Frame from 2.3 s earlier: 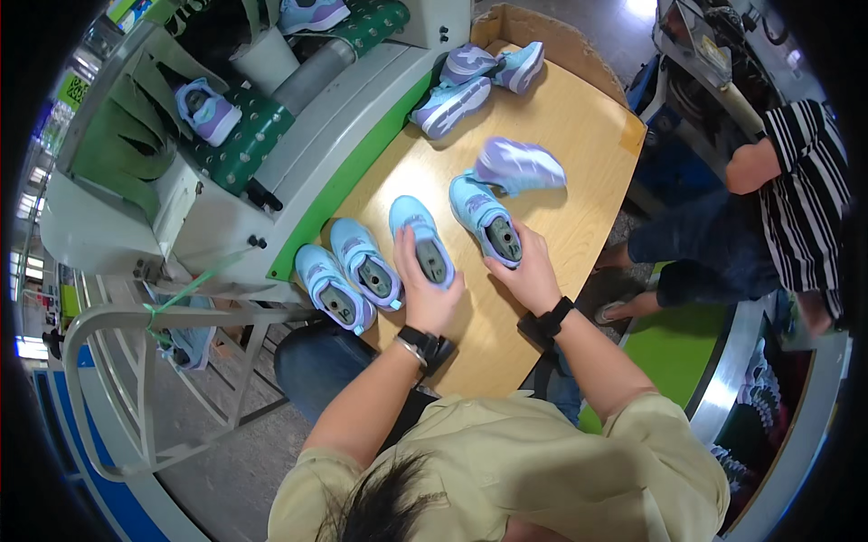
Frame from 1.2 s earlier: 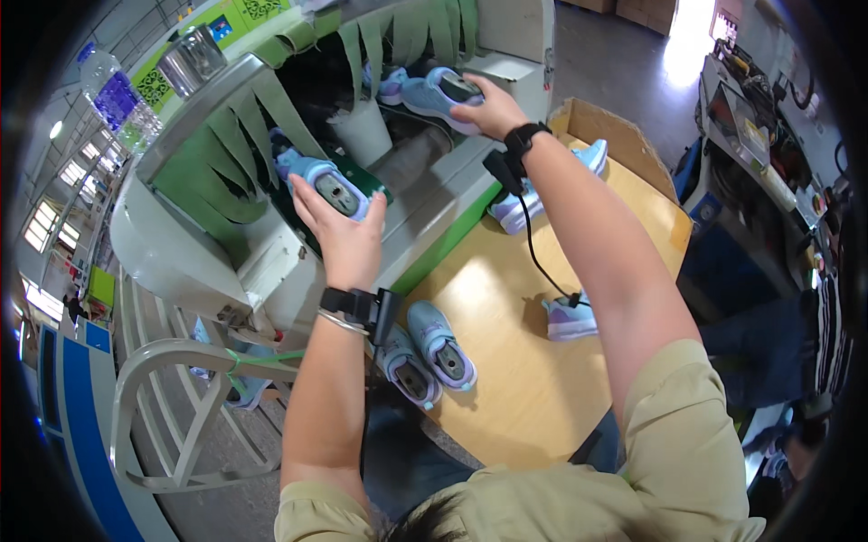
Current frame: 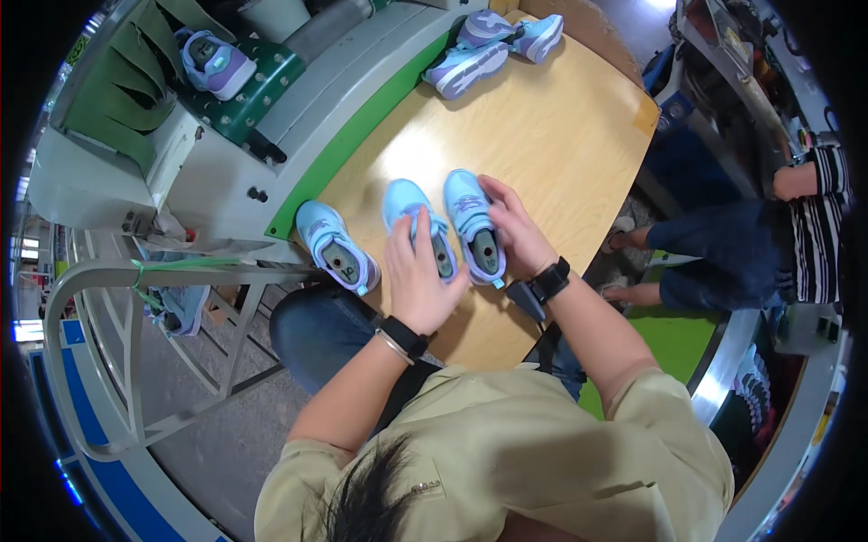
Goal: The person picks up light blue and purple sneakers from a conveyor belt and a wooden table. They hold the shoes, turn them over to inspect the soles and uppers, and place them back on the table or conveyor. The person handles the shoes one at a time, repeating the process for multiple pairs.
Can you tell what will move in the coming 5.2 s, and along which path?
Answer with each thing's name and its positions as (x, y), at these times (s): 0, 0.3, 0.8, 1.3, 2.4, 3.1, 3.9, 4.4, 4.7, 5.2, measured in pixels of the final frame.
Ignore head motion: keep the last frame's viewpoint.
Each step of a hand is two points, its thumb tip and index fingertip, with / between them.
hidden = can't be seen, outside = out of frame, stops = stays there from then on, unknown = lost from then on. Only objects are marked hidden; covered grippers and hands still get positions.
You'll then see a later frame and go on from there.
light blue and purple sneaker: (336, 247) (336, 247) (336, 247) (336, 247) (305, 225) (287, 233) (287, 233) (287, 233) (287, 233) (331, 239)
light blue and purple sneaker: (418, 228) (427, 240) (241, 76) (226, 65) (186, 62) (186, 62) (186, 62) (186, 62) hidden hidden
light blue and purple sneaker: (475, 224) (470, 226) (474, 210) outside outside outside outside outside hidden hidden
light blue and purple sneaker: (467, 68) (467, 68) (467, 68) (467, 68) (467, 68) (483, 98) (434, 168) outside outside outside
light blue and purple sneaker: hidden hidden (469, 59) (469, 59) (372, 215) (379, 216) (406, 217) (235, 72) (234, 64) (213, 58)
light blue and purple sneaker: hidden hidden hidden hidden hidden (493, 102) (493, 102) (493, 102) (480, 104) (491, 172)
left hand: (462, 267)/(419, 209) (466, 284)/(411, 222) (312, 93)/(197, 83) (282, 76)/(194, 71) (371, 238)/(338, 209) (378, 237)/(353, 211) (431, 227)/(373, 177) (283, 52)/(205, 43) (251, 37)/(206, 53) (360, 245)/(317, 229)
right hand: (490, 207)/(483, 181) (471, 279)/(493, 215) (476, 258)/(503, 203) outside (395, 223)/(401, 193) (459, 110)/(468, 92) (460, 183)/(468, 136) outside (498, 66)/(507, 72) (483, 184)/(498, 154)

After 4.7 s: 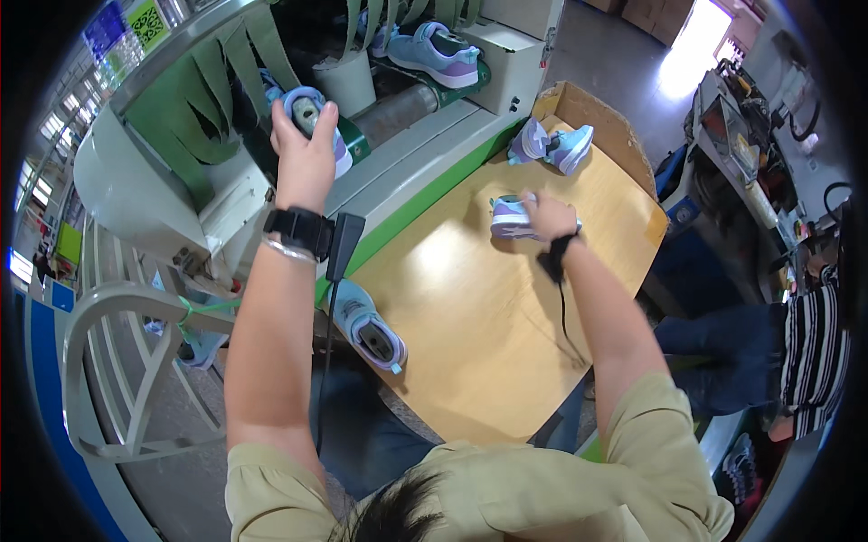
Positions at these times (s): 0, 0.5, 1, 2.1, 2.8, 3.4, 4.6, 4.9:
light blue and purple sneaker: (369, 327) (369, 317) (410, 313) (407, 303) (293, 128) stops
light blue and purple sneaker: (529, 141) (529, 141) (529, 141) (529, 141) (529, 141) (527, 280) (438, 348) (429, 311)
light blue and purple sneaker: (312, 125) (294, 110) (294, 110) (294, 110) (294, 110) hidden hidden hidden
light blue and purple sneaker: (522, 217) (521, 281) (443, 292) (445, 277) (422, 52) stops
light blue and purple sneaker: hidden hidden hidden (540, 183) (540, 183) (577, 231) (487, 326) (486, 316)
left hand: (336, 105)/(286, 100) (391, 325)/(352, 301) (428, 343)/(387, 304) (434, 326)/(403, 279) (354, 149)/(281, 117) (531, 295)/(496, 266) (473, 396)/(424, 337) (451, 338)/(414, 289)
right hand: (541, 178)/(546, 182) (511, 289)/(528, 262) (500, 171)/(523, 153) (450, 317)/(465, 270) (460, 56)/(470, 31) (574, 266)/(594, 218) (487, 368)/(513, 311) (489, 360)/(515, 312)

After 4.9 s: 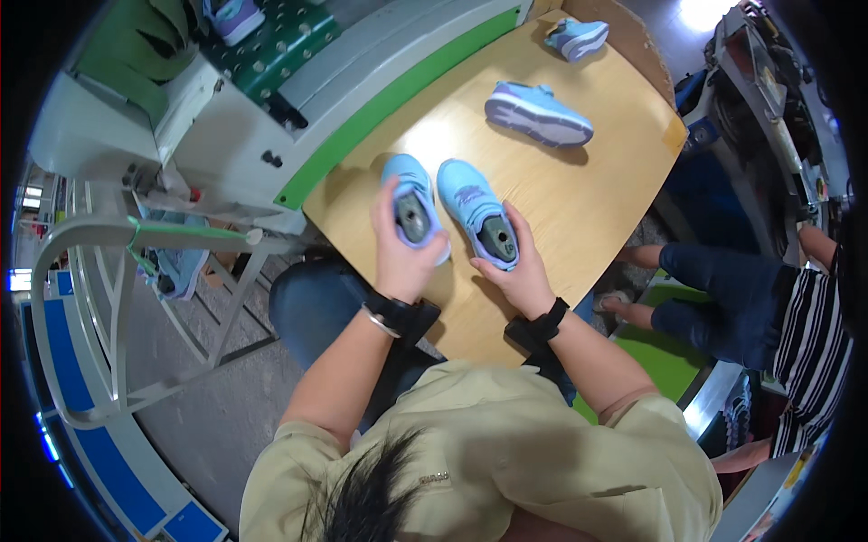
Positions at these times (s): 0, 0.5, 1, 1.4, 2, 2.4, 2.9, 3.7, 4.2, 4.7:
light blue and purple sneaker: (414, 206) (277, 11) outside outside outside outside outside outside outside hidden
light blue and purple sneaker: (578, 38) (578, 38) (578, 38) (618, 66) (605, 195) (426, 210) (400, 207) (400, 207) (409, 194) (285, 18)
light blue and purple sneaker: (477, 210) outside outside outside outside outside outside hidden hidden hidden
light blue and purple sneaker: (538, 114) (538, 114) (538, 114) (540, 119) (538, 191) (379, 230) (344, 216) (333, 218) stops
light blue and purple sneaker: hidden hidden hidden hidden hidden (724, 147) (724, 147) (531, 92) (456, 171) outside
left hand: (438, 234)/(395, 181) (316, 6)/outside (417, 139)/(412, 83) (493, 89)/(468, 87) (518, 229)/(504, 181) (401, 268)/(354, 242) (379, 233)/(325, 218) (457, 237)/(397, 177) (444, 211)/(389, 178) outside
right hand: (481, 260)/(509, 207) outside (570, 60)/(585, 50) (600, 67)/(633, 61) (592, 224)/(620, 204) (417, 263)/(449, 214) (419, 203)/(420, 168) (506, 81)/(549, 65) (468, 218)/(489, 157) outside

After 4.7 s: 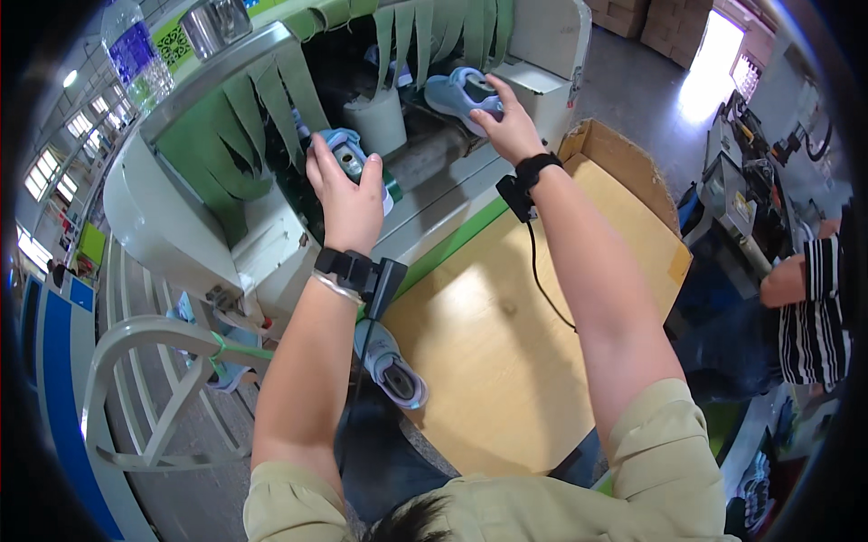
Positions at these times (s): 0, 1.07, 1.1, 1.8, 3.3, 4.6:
light blue and purple sneaker: (350, 165) (328, 141) (328, 141) (328, 141) hidden hidden
light blue and purple sneaker: (391, 366) (385, 352) (384, 353) (389, 238) (344, 170) (344, 170)
light blue and purple sneaker: (464, 98) (441, 95) (441, 95) (441, 95) hidden hidden
light blue and purple sneaker: hidden (475, 347) (476, 347) (486, 354) (480, 100) (480, 100)
left hand: (373, 152)/(313, 135) (412, 375)/(370, 341) (412, 376)/(371, 341) (408, 258)/(357, 199) (463, 387)/(460, 349) (448, 374)/(449, 339)
right hand: (472, 112)/(490, 78) (494, 328)/(475, 311) (498, 331)/(478, 320) (491, 384)/(508, 343) (499, 423)/(515, 367) (492, 423)/(510, 365)

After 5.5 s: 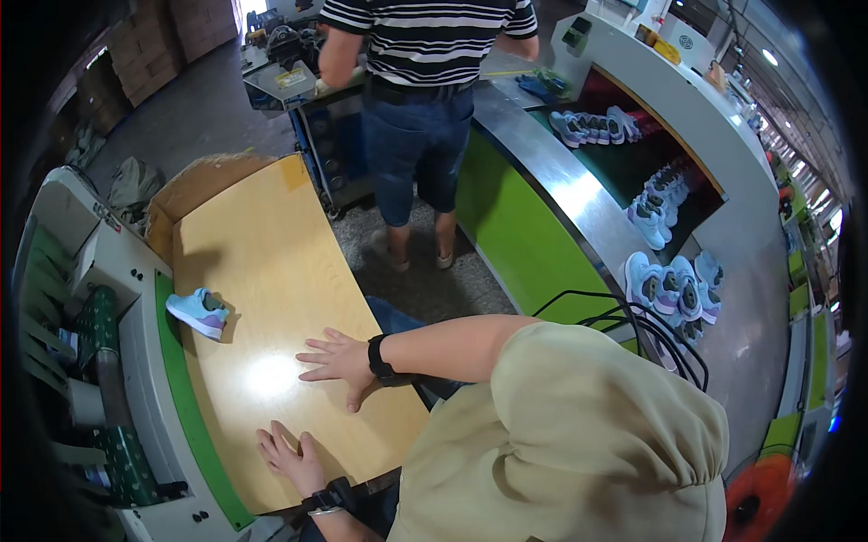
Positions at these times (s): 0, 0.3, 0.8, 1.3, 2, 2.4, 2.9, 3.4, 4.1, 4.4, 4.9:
light blue and purple sneaker: (198, 313) (198, 313) (198, 313) (198, 358) (225, 414) (213, 414) (96, 469) (80, 468) stops
light blue and purple sneaker: hidden (211, 279) (211, 279) (211, 279) (252, 249) (226, 320) (226, 392) (43, 348) (43, 361) stops
light blue and purple sneaker: hidden hidden hidden hidden hidden hidden hidden (297, 139) (297, 139) (178, 284) (202, 432)
left hand: (304, 438)/(272, 424) (312, 435)/(278, 422) (315, 432)/(281, 422) (276, 433)/(244, 435) (272, 402)/(216, 419) (220, 410)/(189, 413) (112, 446)/(86, 466) (297, 422)/(259, 431) unknown
right hand: (359, 414)/(304, 377) (363, 409)/(307, 373) (291, 404)/(261, 366) (235, 370)/(205, 353) (251, 261)/(268, 231) (266, 345)/(260, 304) (274, 388)/(238, 355) (93, 320)/(68, 283) (195, 319)/(177, 293) (194, 282)/(211, 245) (266, 421)/(226, 408)

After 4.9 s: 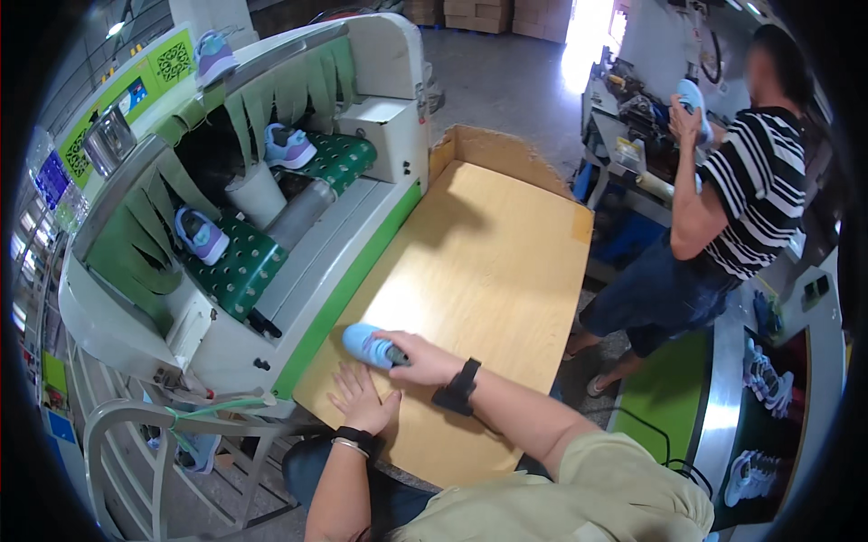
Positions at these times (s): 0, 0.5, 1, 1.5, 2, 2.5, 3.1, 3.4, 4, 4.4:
light blue and purple sneaker: (374, 347) (388, 356) (388, 351) (386, 349) (389, 358) (396, 355) (396, 355) (396, 355) (387, 403) (385, 402)
light blue and purple sneaker: hidden hidden hidden (434, 200) (434, 200) (412, 284) (429, 303) (422, 330) (411, 377) (413, 375)
right hand: (396, 368)/(378, 328) (393, 374)/(384, 329) (394, 373)/(386, 328) (395, 373)/(387, 328) (400, 361)/(392, 328) (436, 293)/(411, 258) (442, 324)/(435, 274) (430, 342)/(436, 303) (426, 399)/(433, 356) (425, 399)/(432, 357)

